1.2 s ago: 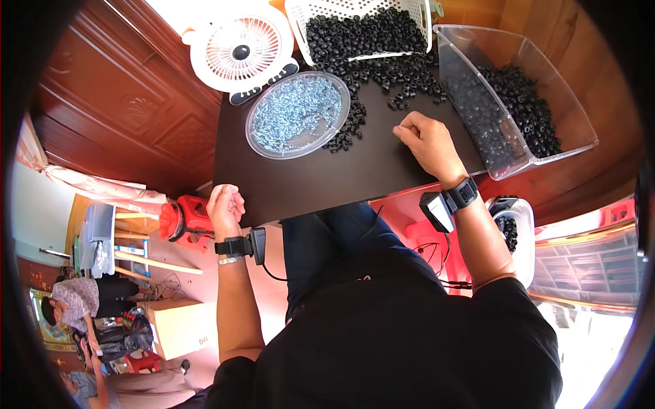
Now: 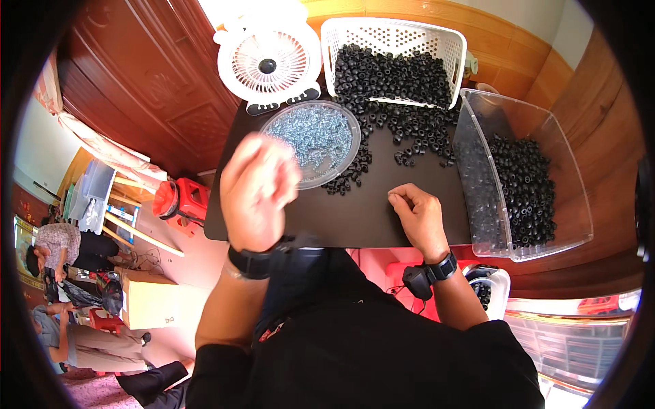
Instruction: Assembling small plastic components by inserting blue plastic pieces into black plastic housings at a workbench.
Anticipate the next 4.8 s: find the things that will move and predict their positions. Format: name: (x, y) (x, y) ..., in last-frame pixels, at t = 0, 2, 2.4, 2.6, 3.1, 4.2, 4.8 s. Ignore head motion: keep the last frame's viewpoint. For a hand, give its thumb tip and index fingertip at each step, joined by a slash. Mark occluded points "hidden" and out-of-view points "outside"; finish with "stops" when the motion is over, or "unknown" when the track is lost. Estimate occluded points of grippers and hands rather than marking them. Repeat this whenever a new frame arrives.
black plastic housing: hidden hidden hidden (385, 106) (295, 153) (275, 146) (265, 141)
left hand: (262, 150)/(282, 157) (267, 141)/(274, 148) (265, 141)/(275, 147) (269, 142)/(282, 148) (290, 151)/(302, 153) (266, 146)/(278, 149) (259, 139)/(268, 142)
right hand: (396, 199)/(395, 199) (395, 136)/(401, 128) (395, 118)/(403, 113) (385, 112)/(385, 103) (292, 160)/(280, 133) (287, 149)/(282, 136) (319, 158)/(324, 153)

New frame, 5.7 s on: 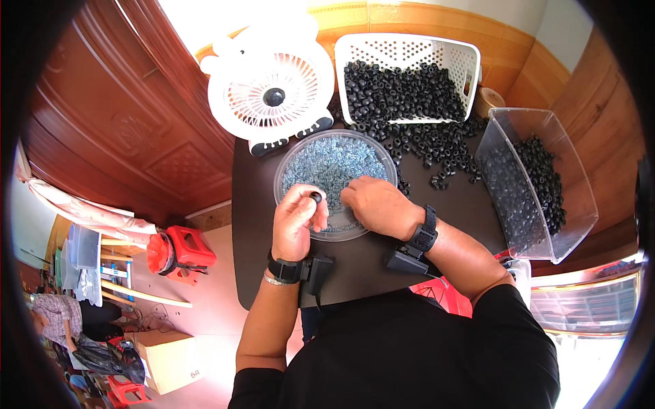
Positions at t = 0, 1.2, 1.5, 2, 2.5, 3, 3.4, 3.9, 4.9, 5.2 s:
black plastic housing: (316, 196) (336, 205) (329, 202) (327, 202) (315, 203) (316, 203) (328, 213) (349, 254) (346, 267) (351, 265)
small black plastic insert: hidden hidden hidden hidden hidden hidden (443, 180) (404, 197) (353, 263) (355, 263)
left hand: (310, 199)/(320, 196) (330, 205)/(338, 208) (327, 201)/(335, 204) (322, 204)/(333, 199) (308, 200)/(321, 198) (307, 202)/(319, 202) (323, 216)/(333, 208) (341, 255)/(354, 251) (343, 272)/(350, 261) (351, 271)/(352, 261)
right hand: (357, 207)/(356, 204) (339, 196)/(339, 191) (336, 205)/(325, 193) (334, 210)/(328, 196) (328, 211)/(322, 198) (453, 179)/(453, 174) (446, 185)/(448, 181) (413, 202)/(403, 192) (359, 265)/(353, 263) (364, 265)/(363, 258)

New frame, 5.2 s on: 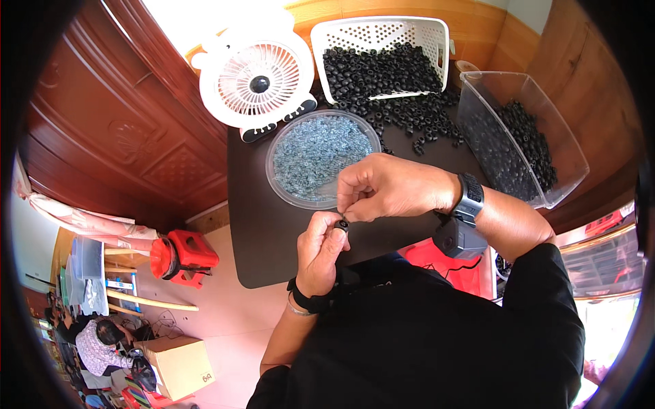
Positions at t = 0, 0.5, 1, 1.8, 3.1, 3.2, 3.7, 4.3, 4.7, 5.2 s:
black plastic housing: (342, 225) (345, 225) (330, 212) (339, 218) hidden hidden (334, 196) (335, 196) hidden hidden
small black plastic insert: (344, 219) (345, 220) (330, 210) (339, 218) hidden hidden hidden hidden hidden hidden
left hand: (341, 229)/(343, 223) (347, 226)/(349, 226) (329, 212)/(334, 213) (322, 219)/(348, 196) (328, 194)/(341, 180) (328, 195)/(340, 181) (321, 196)/(336, 183) (324, 195)/(345, 204) (323, 196)/(341, 208) (327, 194)/(345, 197)
right hand: (353, 220)/(352, 214) (352, 217)/(349, 210) (345, 221)/(333, 208) (347, 227)/(337, 207) (344, 207)/(332, 195) (343, 206)/(332, 194) (343, 204)/(331, 187) (348, 205)/(342, 188) (345, 209)/(340, 193) (348, 208)/(358, 195)

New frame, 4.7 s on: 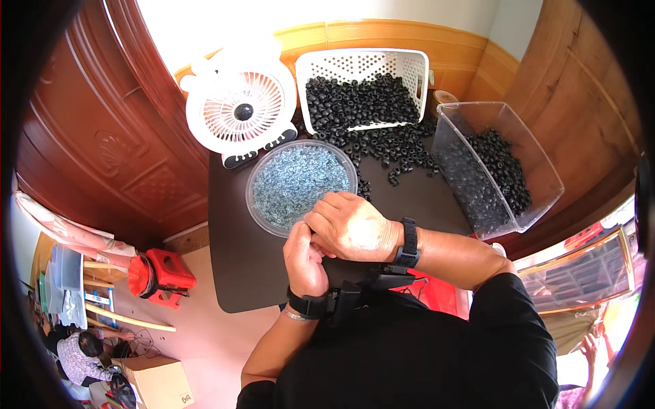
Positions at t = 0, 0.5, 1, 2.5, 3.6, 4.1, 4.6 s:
left hand: (301, 226)/(319, 237) (305, 224)/(323, 227) (324, 226)/(338, 242) (380, 230)/(381, 245) (381, 227)/(384, 240) (334, 235)/(343, 246) (223, 241)/(236, 251)
right hand: (322, 238)/(318, 223) (325, 238)/(335, 226) (338, 242)/(351, 230) (516, 214)/(535, 217) (606, 286)/(609, 293) (597, 245)/(605, 236) unknown

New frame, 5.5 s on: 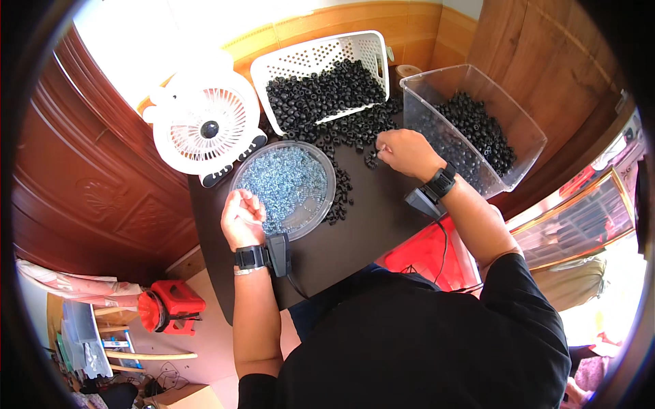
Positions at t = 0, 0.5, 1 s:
left hand: (234, 191)/(245, 196) (252, 194)/(262, 199) (265, 190)/(285, 195)
right hand: (384, 155)/(386, 152) (360, 148)/(361, 143) (280, 185)/(272, 181)

